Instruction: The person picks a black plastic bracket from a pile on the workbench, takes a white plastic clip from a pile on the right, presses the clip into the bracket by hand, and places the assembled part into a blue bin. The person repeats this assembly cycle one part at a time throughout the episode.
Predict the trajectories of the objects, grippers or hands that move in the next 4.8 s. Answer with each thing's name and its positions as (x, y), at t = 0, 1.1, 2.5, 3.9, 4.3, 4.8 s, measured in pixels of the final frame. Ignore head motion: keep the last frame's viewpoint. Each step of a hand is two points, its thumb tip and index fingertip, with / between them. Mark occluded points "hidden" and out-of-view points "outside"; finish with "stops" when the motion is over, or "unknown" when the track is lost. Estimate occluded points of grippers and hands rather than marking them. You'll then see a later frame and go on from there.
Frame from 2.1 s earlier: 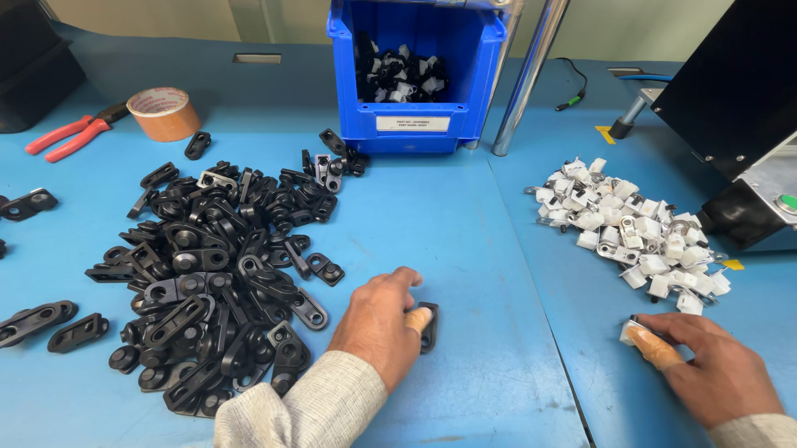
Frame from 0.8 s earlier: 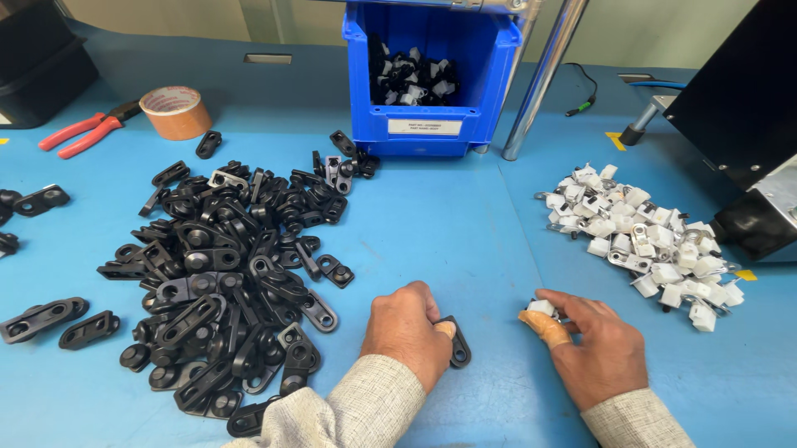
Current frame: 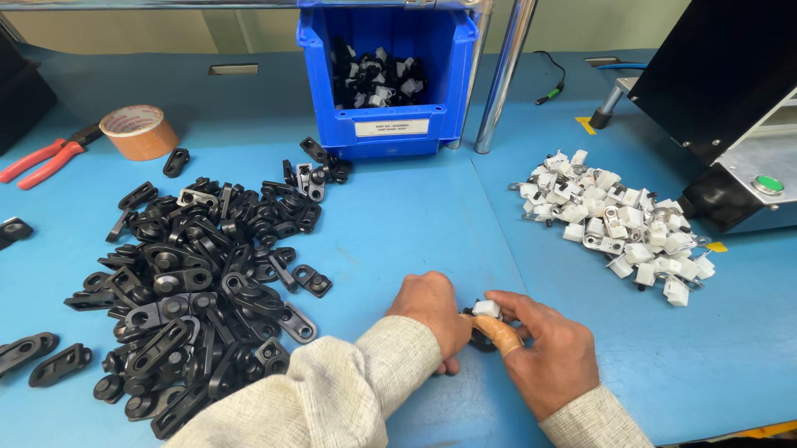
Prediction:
black plastic bracket: (479, 336) (476, 332) (468, 316) (465, 311) stops
white plastic clip: (486, 310) (475, 307) (477, 308) (465, 315) stops
left hand: (456, 326)/(449, 333) (457, 337)/(452, 337) (475, 332)/(467, 309) (474, 333)/(469, 297) (474, 331)/(465, 301) (469, 325)/(459, 297)
right hand: (499, 334)/(493, 287) (481, 319)/(472, 289) (486, 310)/(485, 298) (481, 319)/(480, 325) (504, 332)/(487, 312) (496, 326)/(480, 317)

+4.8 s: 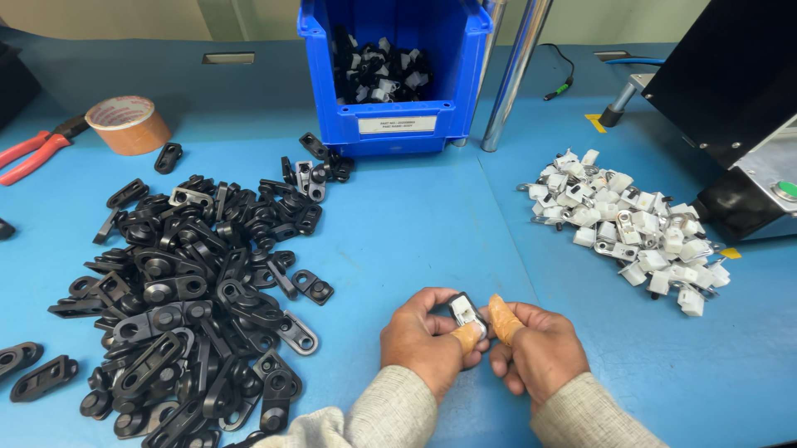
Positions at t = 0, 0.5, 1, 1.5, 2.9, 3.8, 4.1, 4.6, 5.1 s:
black plastic bracket: (464, 314) (459, 311) (456, 308) (473, 318) (473, 300) (476, 294) (471, 289) (486, 286) (468, 294)
white plastic clip: (464, 312) (458, 309) (459, 306) (465, 317) (471, 305) (476, 301) (469, 296) (482, 293) (466, 300)
left hand: (473, 328)/(462, 298) (472, 320)/(455, 300) (471, 325)/(456, 299) (468, 318)/(464, 302) (468, 307)/(461, 315) (476, 307)/(467, 306) (467, 298)/(464, 306) (471, 304)/(473, 306) (463, 303)/(463, 308)
right hand: (499, 328)/(483, 318) (492, 325)/(480, 319) (490, 323)/(478, 319) (500, 289)/(485, 304) (499, 295)/(489, 306) (515, 311)/(498, 296) (484, 331)/(482, 306) (495, 322)/(489, 314) (488, 366)/(476, 325)

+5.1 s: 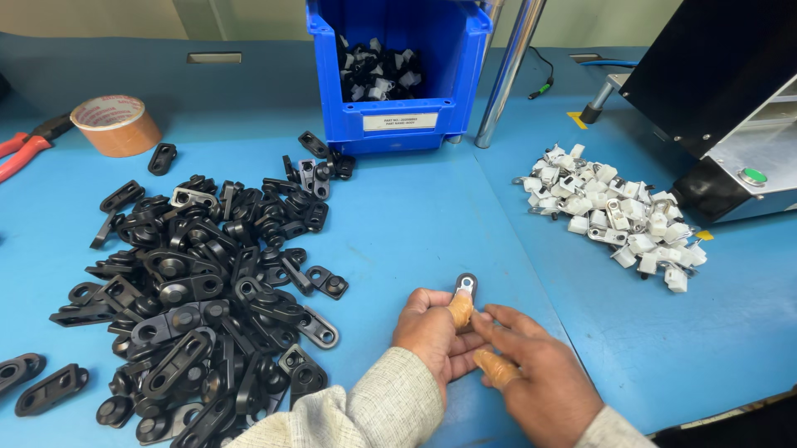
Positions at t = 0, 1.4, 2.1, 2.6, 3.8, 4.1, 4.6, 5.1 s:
black plastic bracket: (327, 281) (326, 277) (417, 288) (428, 300) (431, 314) (432, 312) (432, 317) (433, 319)
black plastic bracket: (298, 274) hidden (422, 269) (424, 281) (432, 279) stops
white plastic clip: (676, 279) (676, 279) (641, 287) (622, 296) (519, 349) (514, 340) (533, 319) (506, 302)
left hand: (462, 295)/(461, 300) (320, 273)/(312, 242) (412, 259)/(407, 249) (416, 319)/(401, 277) (413, 301)/(415, 279) (416, 303)/(416, 284) (415, 310)/(404, 298) (415, 312)/(404, 307)
right hand: (488, 355)/(473, 317) (541, 286)/(540, 269) (622, 304)/(638, 270) (605, 305)/(602, 282) (518, 351)/(482, 336) (536, 342)/(475, 323) (508, 344)/(519, 303) (494, 318)/(487, 279)

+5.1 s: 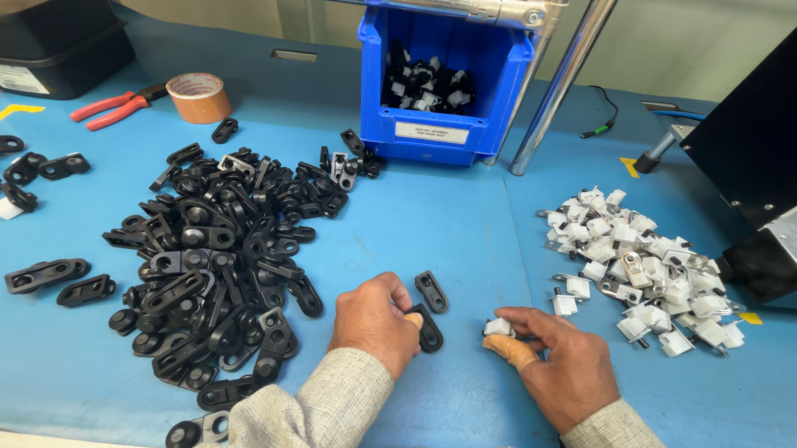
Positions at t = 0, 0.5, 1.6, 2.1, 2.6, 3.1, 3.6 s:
black plastic bracket: (426, 330) (464, 351) (453, 347) (456, 346) (449, 342) (444, 332) (444, 342)
white plastic clip: (497, 329) (472, 325) (456, 323) (455, 317) (450, 315) (450, 317) (447, 325)
left hand: (416, 321)/(406, 314) (443, 342)/(436, 341) (450, 350)/(436, 349) (441, 341)/(435, 351) (441, 324)/(431, 338) (457, 340)/(429, 308) (449, 344)/(437, 321)
right hand: (497, 351)/(499, 309) (477, 346)/(483, 311) (462, 334)/(458, 302) (459, 331)/(447, 302) (452, 330)/(446, 295) (452, 327)/(448, 301) (458, 339)/(447, 314)

